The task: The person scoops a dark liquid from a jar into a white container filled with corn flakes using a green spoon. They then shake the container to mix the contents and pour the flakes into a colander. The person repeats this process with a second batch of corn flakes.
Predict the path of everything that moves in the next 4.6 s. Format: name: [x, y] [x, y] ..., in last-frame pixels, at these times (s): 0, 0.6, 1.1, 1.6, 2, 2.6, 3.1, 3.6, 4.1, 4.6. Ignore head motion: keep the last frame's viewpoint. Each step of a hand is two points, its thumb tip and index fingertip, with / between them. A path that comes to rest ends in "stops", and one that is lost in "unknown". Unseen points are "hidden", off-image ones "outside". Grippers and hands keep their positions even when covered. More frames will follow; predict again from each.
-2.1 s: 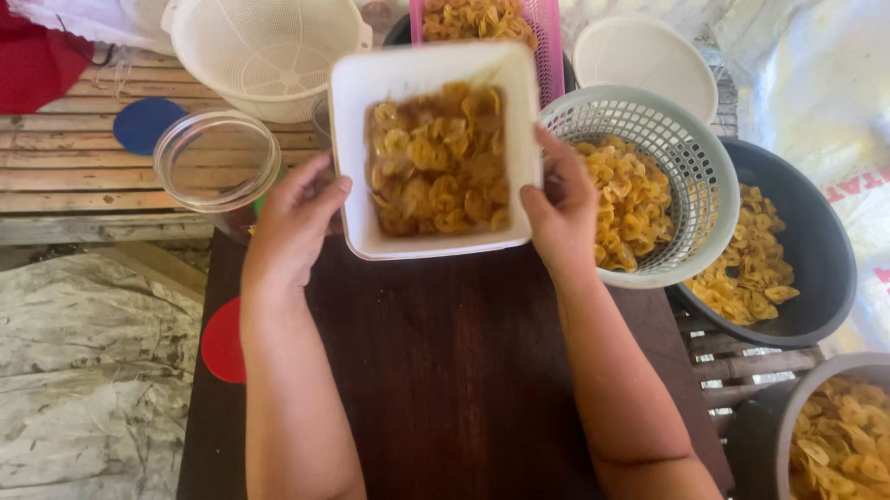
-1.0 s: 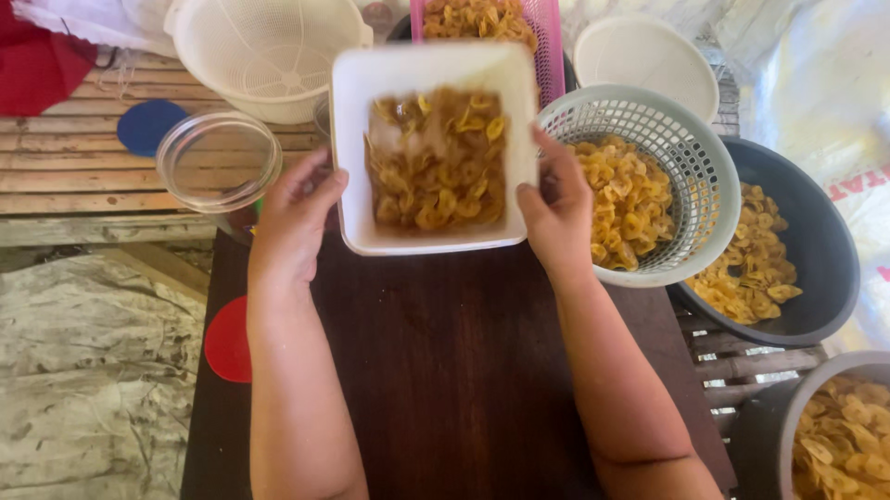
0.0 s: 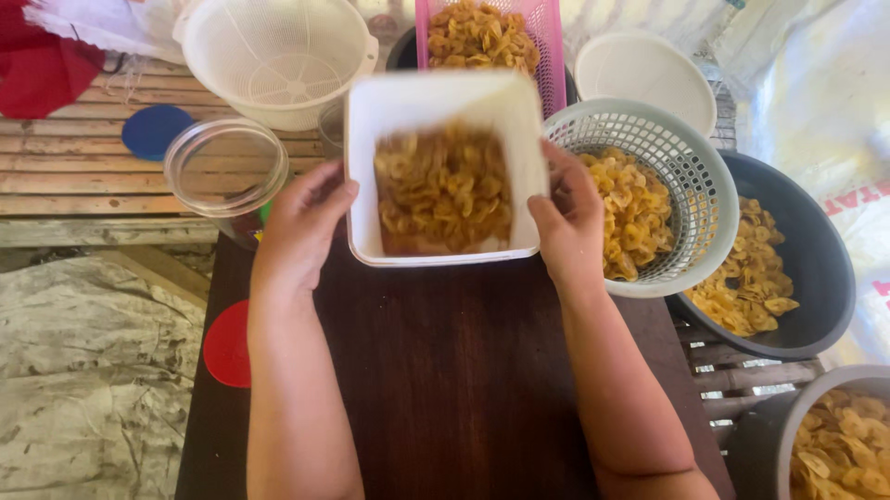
white square container of corn flakes: [444, 169] [445, 150] [441, 167] [434, 187] [443, 155] [439, 187] [445, 164] [448, 151] [449, 147] [449, 165]

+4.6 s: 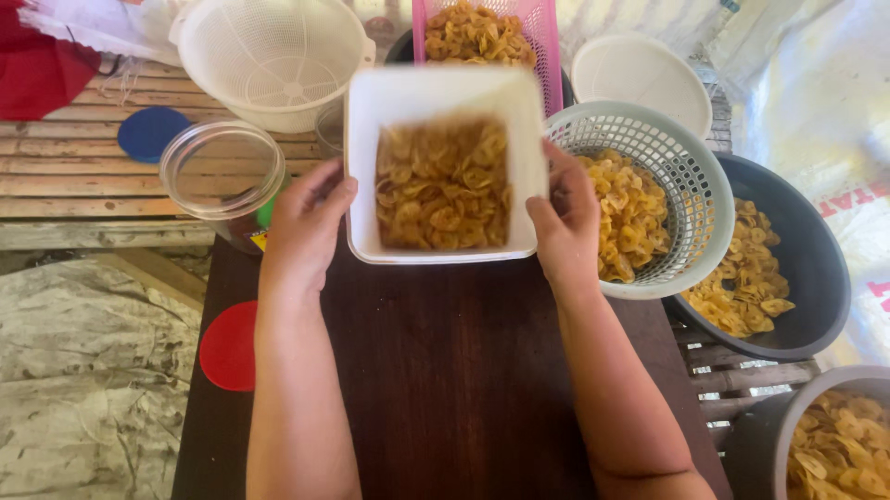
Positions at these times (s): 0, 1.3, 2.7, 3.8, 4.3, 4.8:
white square container of corn flakes: [445, 167] [446, 200] [435, 198] [435, 203] [433, 200] [436, 171]
left hand: [355, 182]/[354, 162] [364, 196]/[363, 181] [351, 196]/[349, 175] [353, 197]/[353, 183] [351, 195]/[349, 178] [353, 192]/[346, 173]
right hand: [529, 201]/[538, 147] [529, 209]/[532, 157] [519, 211]/[524, 157] [517, 209]/[520, 158] [519, 214]/[522, 160] [525, 213]/[531, 158]

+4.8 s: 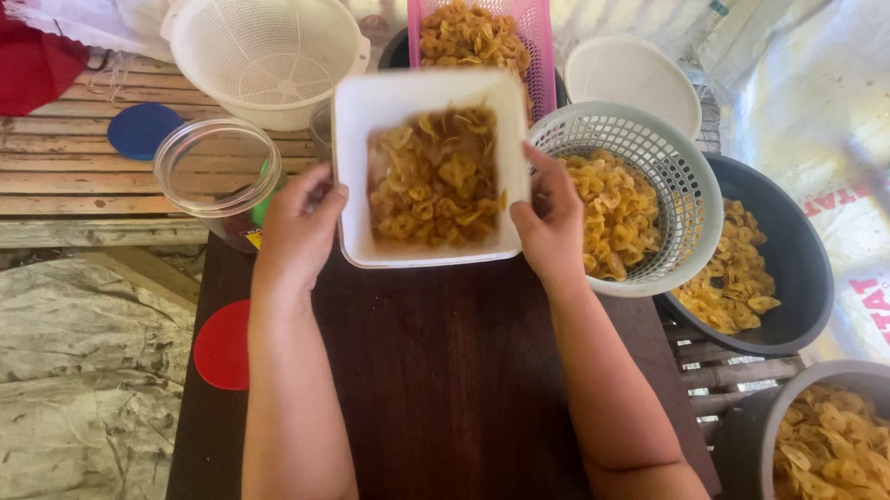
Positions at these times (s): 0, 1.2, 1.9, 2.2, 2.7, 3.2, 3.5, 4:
white square container of corn flakes: [431, 169] [437, 198] [437, 159] [436, 170] [430, 159] [433, 170] [425, 182] [646, 65]
left hand: [347, 189]/[340, 171] [353, 186]/[356, 171] [348, 185]/[345, 161] [351, 189]/[350, 168] [340, 186]/[334, 165] [341, 194]/[339, 171] [336, 191]/[331, 170] [490, 165]/[457, 134]
right hand: [519, 211]/[525, 157] [517, 204]/[520, 155] [522, 208]/[531, 155] [521, 209]/[527, 156] [518, 210]/[528, 153] [520, 211]/[526, 157] [508, 200]/[525, 142] [769, 73]/outside

